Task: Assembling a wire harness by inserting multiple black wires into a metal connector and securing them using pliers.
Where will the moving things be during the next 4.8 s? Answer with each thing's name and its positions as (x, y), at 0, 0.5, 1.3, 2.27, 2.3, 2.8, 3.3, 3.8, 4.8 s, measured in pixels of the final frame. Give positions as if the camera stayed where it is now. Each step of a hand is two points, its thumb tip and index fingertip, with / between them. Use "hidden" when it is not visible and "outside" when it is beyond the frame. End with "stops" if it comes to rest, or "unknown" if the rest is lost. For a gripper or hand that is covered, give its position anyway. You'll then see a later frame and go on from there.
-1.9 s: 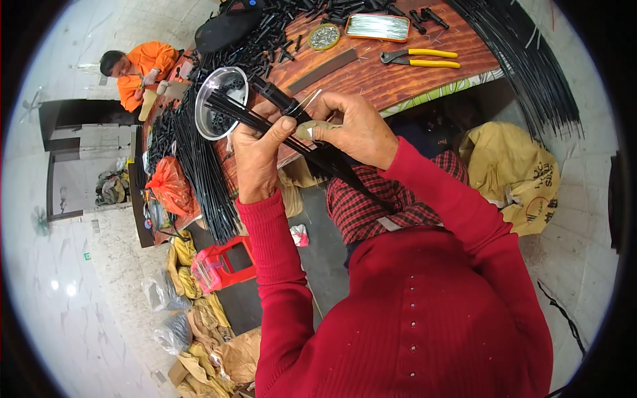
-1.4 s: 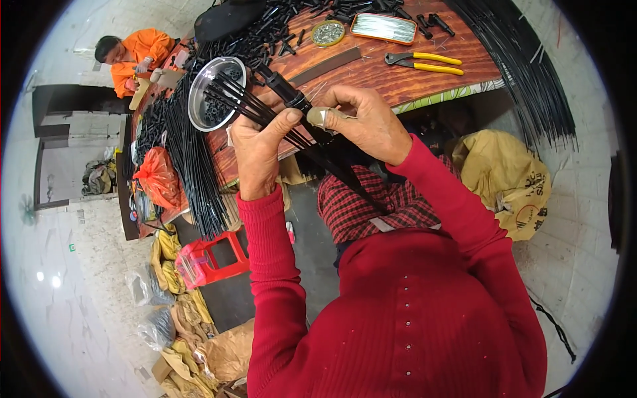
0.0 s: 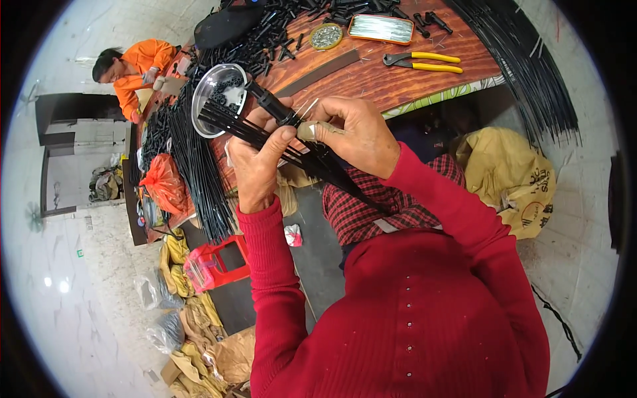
bundle of black rods wired to a black connector: (291, 147) (288, 149) (286, 147) (292, 154) (291, 153) (294, 148) (305, 141) (299, 146) (295, 153)
left hand: (294, 127)/(283, 102) (293, 132)/(278, 109) (286, 132)/(277, 108) (305, 138)/(288, 113) (307, 140)/(289, 112) (298, 142)/(283, 90) (300, 130)/(304, 93) (286, 139)/(297, 105) (283, 144)/(290, 116)
right hand: (312, 129)/(318, 128) (311, 142)/(313, 135) (312, 137)/(316, 130) (320, 147)/(325, 142) (320, 147)/(325, 141) (313, 144)/(292, 137) (320, 135)/(311, 154) (312, 142)/(305, 153) (320, 125)/(289, 146)

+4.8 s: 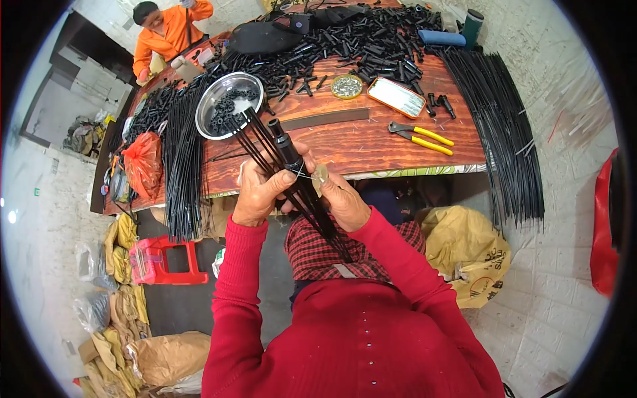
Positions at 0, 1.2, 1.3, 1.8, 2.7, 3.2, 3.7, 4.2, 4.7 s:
bundle of black rods wired to a black connector: (297, 184) (306, 177) (308, 176) (312, 176) (308, 181) (306, 172) (316, 170) (318, 172) (322, 170)
left hand: (294, 174)/(303, 150) (311, 162)/(312, 140) (312, 160)/(314, 140) (316, 159)/(316, 142) (318, 166)/(319, 148) (313, 160)/(313, 144) (326, 160)/(323, 141) stops
right hand: (328, 168)/(289, 176) (322, 168)/(299, 176) (323, 169)/(301, 176) (341, 172)/(343, 157) (336, 160)/(336, 154) (399, 148)/(401, 144) (338, 164)/(341, 145) (343, 158)/(340, 145) (359, 151)/(356, 141)

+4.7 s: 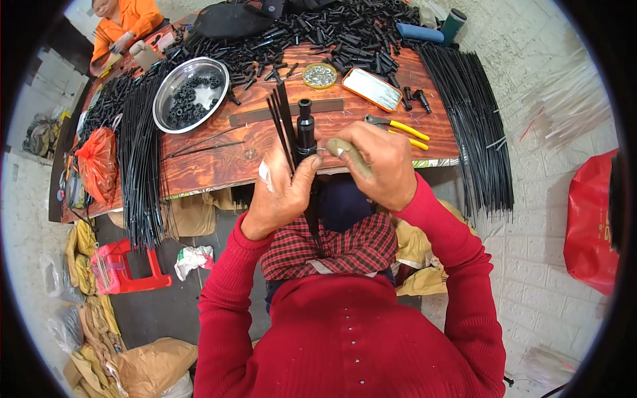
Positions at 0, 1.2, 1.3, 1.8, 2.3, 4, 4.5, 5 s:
bundle of black rods wired to a black connector: (305, 169) (297, 179) (300, 180) (299, 190) (302, 190) (284, 204) (285, 195) (291, 200)
yellow-handled pliers: (396, 129) (381, 159) (373, 157) (370, 159) (371, 165) (368, 212) (367, 195) (374, 200)
left hand: (311, 157)/(309, 134) (308, 167)/(304, 142) (311, 170)/(308, 144) (313, 178)/(311, 153) (315, 177)/(314, 153) (306, 205)/(302, 180) (308, 191)/(306, 166) (313, 197)/(311, 165)
right hand: (346, 148)/(344, 137) (377, 173)/(381, 169) (384, 174)/(380, 160) (397, 167)/(379, 147) (390, 168)/(383, 153) (356, 185)/(385, 223) (374, 224)/(375, 199) (395, 202)/(387, 198)

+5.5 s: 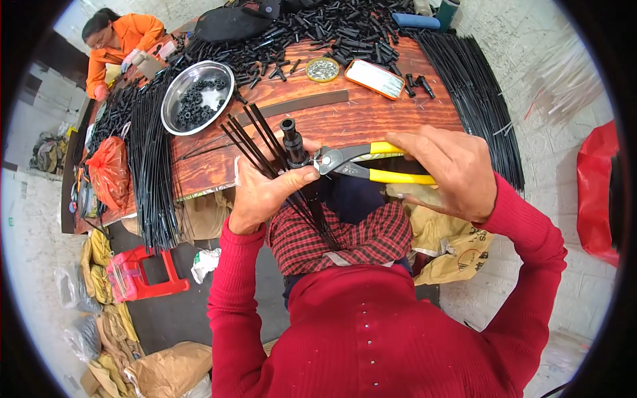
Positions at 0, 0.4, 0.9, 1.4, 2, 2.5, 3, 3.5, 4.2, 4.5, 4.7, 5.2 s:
bundle of black rods wired to a black connector: (296, 179) (290, 183) (303, 188) (296, 189) (300, 187) (288, 192) (280, 188) (281, 184) (270, 179) (271, 177) (271, 178) (287, 174)
yellow-handled pliers: (374, 162) (367, 170) (382, 185) (375, 180) (380, 170) (361, 189) (356, 170) (308, 146) (299, 152) (301, 152) (317, 151) (333, 131)
left hand: (318, 174)/(311, 150) (312, 178)/(308, 151) (323, 187)/(319, 157) (320, 189)/(316, 159) (325, 183)/(321, 159) (309, 195)/(305, 163) (294, 190)/(292, 144) (292, 179)/(289, 146) (280, 173)/(266, 126) (286, 172)/(268, 124) (291, 174)/(273, 126) (308, 170)/(292, 124)
right hand: (405, 186)/(397, 137) (397, 195)/(395, 172) (405, 166)/(402, 215) (401, 199)/(392, 179) (402, 182)/(386, 181) (374, 202)/(371, 204) (369, 181)/(357, 180) (316, 186)/(314, 152) (296, 192)/(297, 160) (297, 189)/(297, 157) (316, 184)/(312, 151) (327, 174)/(327, 131)

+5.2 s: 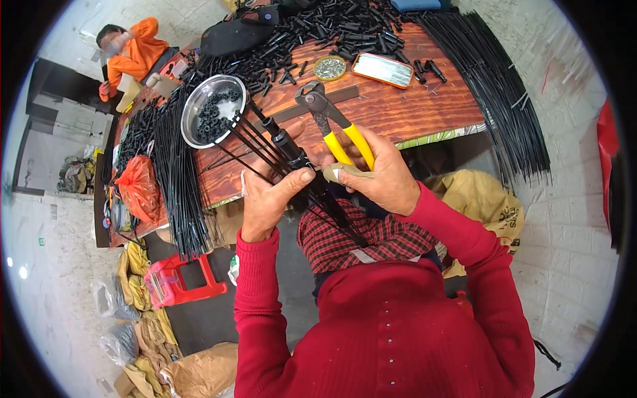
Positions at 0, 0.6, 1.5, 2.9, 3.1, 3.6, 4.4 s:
bundle of black rods wired to a black connector: (298, 177) (301, 180) (301, 179) (304, 178) (302, 183) (308, 174) (312, 180)
yellow-handled pliers: (337, 130) (345, 141) (370, 166) (377, 165) (379, 181) (377, 161) (383, 183)
left hand: (317, 171)/(298, 128) (320, 172)/(304, 133) (320, 174)/(309, 160) (324, 178)/(315, 158) (328, 179)/(322, 154) (329, 174)/(316, 152) (334, 183)/(330, 153)
right hand: (337, 173)/(333, 131) (351, 175)/(340, 151) (397, 179)/(369, 154) (400, 199)/(399, 162) (401, 173)/(407, 204) (407, 176)/(404, 141) (403, 166)/(395, 213)

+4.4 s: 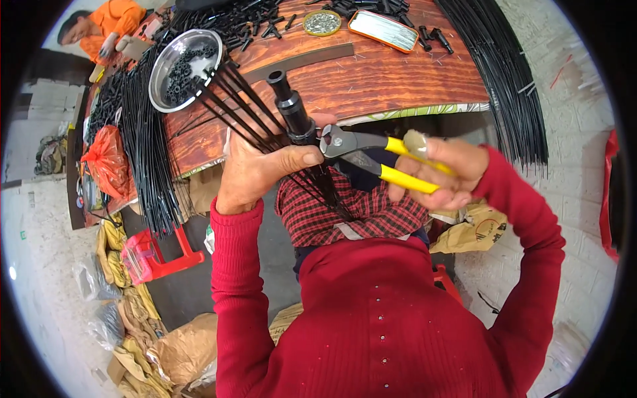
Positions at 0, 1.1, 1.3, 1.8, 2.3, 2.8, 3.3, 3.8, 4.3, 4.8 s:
bundle of black rods wired to a black connector: (297, 151) (279, 161) (278, 161) (271, 162) (272, 160) (268, 155) (260, 152) (233, 161) (221, 141) (236, 125)
yellow-handled pliers: (384, 158) (367, 163) (369, 158) (354, 161) (354, 174) (364, 147) (350, 160) (303, 113) (302, 59) (317, 32)
left hand: (325, 156)/(321, 118) (300, 169)/(294, 126) (303, 169)/(297, 127) (292, 167)/(287, 130) (296, 165)/(288, 126) (280, 153)/(278, 106) (253, 133)/(264, 108) (201, 141)/(219, 125) (200, 127)/(217, 113) (216, 109)/(235, 97)
right hand: (412, 142)/(396, 195) (399, 178)/(372, 173) (397, 172)/(376, 170) (376, 174)/(358, 174) (377, 181)/(372, 213) (382, 159)/(375, 176) (373, 178)/(354, 173) (306, 143)/(302, 131) (312, 60)/(309, 51) (333, 28)/(323, 23)

